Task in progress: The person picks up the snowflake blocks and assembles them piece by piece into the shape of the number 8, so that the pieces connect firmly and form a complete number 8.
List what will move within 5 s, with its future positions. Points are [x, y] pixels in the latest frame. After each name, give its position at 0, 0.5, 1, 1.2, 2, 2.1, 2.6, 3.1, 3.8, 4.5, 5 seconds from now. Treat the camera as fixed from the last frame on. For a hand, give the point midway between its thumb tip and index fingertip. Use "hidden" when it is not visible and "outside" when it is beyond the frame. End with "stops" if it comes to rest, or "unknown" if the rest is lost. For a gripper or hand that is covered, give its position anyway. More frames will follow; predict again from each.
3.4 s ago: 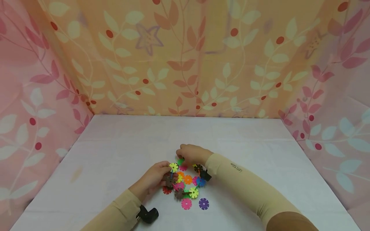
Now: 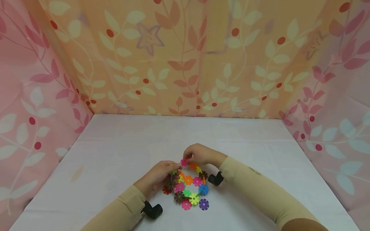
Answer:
green snowflake block: hidden hidden hidden hidden [184, 165] [184, 165] [185, 165] [185, 166] [183, 169] [181, 172] [181, 172]
right hand: [184, 163] [187, 160] [186, 164] [186, 163] [190, 162] [190, 162] [189, 164] [187, 165] [196, 158] [195, 171] [195, 169]

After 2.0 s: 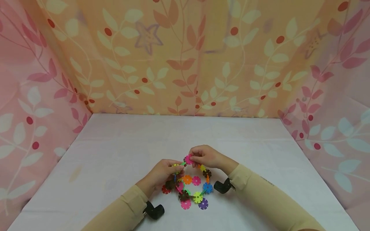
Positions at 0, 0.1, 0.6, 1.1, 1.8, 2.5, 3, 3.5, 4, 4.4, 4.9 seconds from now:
green snowflake block: [183, 164] [183, 164] [184, 165] [184, 166] [182, 168] [180, 171] [180, 172] [180, 172] [181, 173] [179, 173] [178, 171]
pink snowflake block: [189, 159] [189, 159] [189, 161] [188, 162] [185, 160] [185, 166] [185, 168] [185, 168] [185, 168] [184, 169] [183, 166]
right hand: [189, 162] [189, 162] [188, 163] [186, 165] [195, 158] [194, 170] [194, 168] [186, 163] [184, 166] [186, 167] [189, 167]

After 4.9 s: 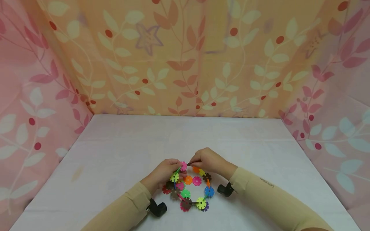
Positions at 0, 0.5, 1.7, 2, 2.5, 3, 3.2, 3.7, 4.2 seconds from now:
left hand: [183, 167] [183, 167] [188, 168] stops

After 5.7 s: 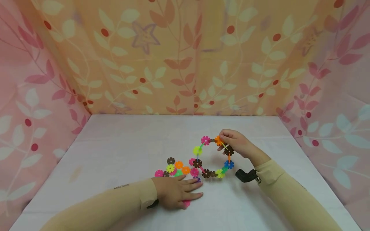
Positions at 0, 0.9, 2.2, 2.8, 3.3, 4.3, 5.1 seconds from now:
multicolored snowflake block chain: [213, 157] [197, 180] [198, 196] [198, 196] [198, 195] [200, 196] [195, 196]
green snowflake block: [202, 145] [187, 164] [194, 177] [194, 177] [199, 175] [207, 177] [201, 176]
pink snowflake block: [206, 141] [192, 160] [200, 176] [200, 176] [205, 176] [213, 181] [207, 179]
brown snowflake block: [212, 141] [198, 160] [206, 179] [206, 179] [210, 181] [216, 188] [211, 186]
brown snowflake block: [166, 175] [167, 181] [174, 171] [189, 161] [202, 164] [202, 166] [200, 169]
pink snowflake block: [194, 173] hidden hidden hidden [194, 160] stops
pink snowflake block: [186, 203] [192, 152] stops
purple snowflake block: [197, 180] [187, 160] stops
orange snowflake block: [186, 170] [180, 166] [180, 166] hidden hidden hidden hidden
red snowflake block: [166, 188] [166, 188] [178, 177] [180, 176] hidden hidden hidden
orange snowflake block: [179, 165] [176, 157] stops
yellow snowflake block: [171, 168] hidden hidden hidden [163, 164] stops
left hand: [195, 205] [168, 174] [172, 176] [187, 169] [192, 179] [195, 179] [194, 175]
right hand: [219, 140] [206, 162] [188, 173] [191, 165] [202, 166] [201, 170] [198, 173]

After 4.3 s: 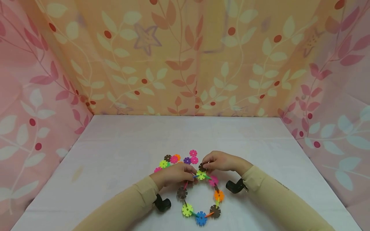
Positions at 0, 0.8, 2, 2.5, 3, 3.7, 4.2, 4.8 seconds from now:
green snowflake block: [208, 178] [201, 177] [200, 175] hidden hidden hidden hidden hidden
pink snowflake block: [213, 182] [207, 179] [206, 176] stops
brown snowflake block: [217, 189] [211, 186] [210, 183] stops
pink snowflake block: [194, 160] [194, 160] [196, 159] [203, 162] stops
left hand: [196, 179] [194, 176] [193, 175] [198, 173] stops
right hand: [202, 171] [199, 173] [195, 162] [202, 163] stops

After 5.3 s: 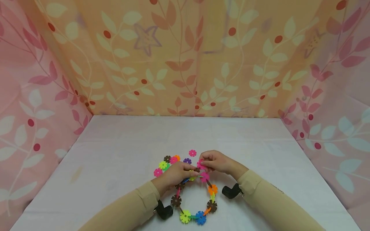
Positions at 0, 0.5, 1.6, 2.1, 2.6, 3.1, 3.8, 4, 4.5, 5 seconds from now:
multicolored snowflake block chain: [194, 196] [195, 197] [207, 196] [206, 197] [205, 198] [207, 202] [208, 205] stops
green snowflake block: hidden hidden [204, 176] [203, 176] [202, 176] [202, 181] [203, 183] stops
pink snowflake block: [205, 177] [206, 178] [210, 174] [209, 175] [208, 175] [208, 178] [209, 181] [210, 180] [210, 181] [211, 183]
brown snowflake block: [209, 184] [210, 184] [216, 180] [215, 181] [214, 180] [214, 183] [215, 185] stops
brown snowflake block: [197, 169] hidden [200, 171] [200, 171] [198, 172] [198, 176] [199, 178] [200, 177] stops
pink snowflake block: [201, 165] [203, 167] [203, 165] [202, 165] [201, 166] [200, 169] [200, 171] [202, 170] [202, 171] [203, 173]
pink snowflake block: [193, 153] [193, 153] [193, 153] [193, 154] [197, 158] [196, 161] [197, 163] [198, 162] [201, 164] [200, 165]
left hand: [199, 174] [200, 174] [188, 156] [191, 154] [196, 160] [195, 164] [196, 167] [197, 161] [189, 163] [190, 162]
right hand: [199, 166] [201, 161] [205, 168] [205, 167] [203, 168] [202, 170] stops

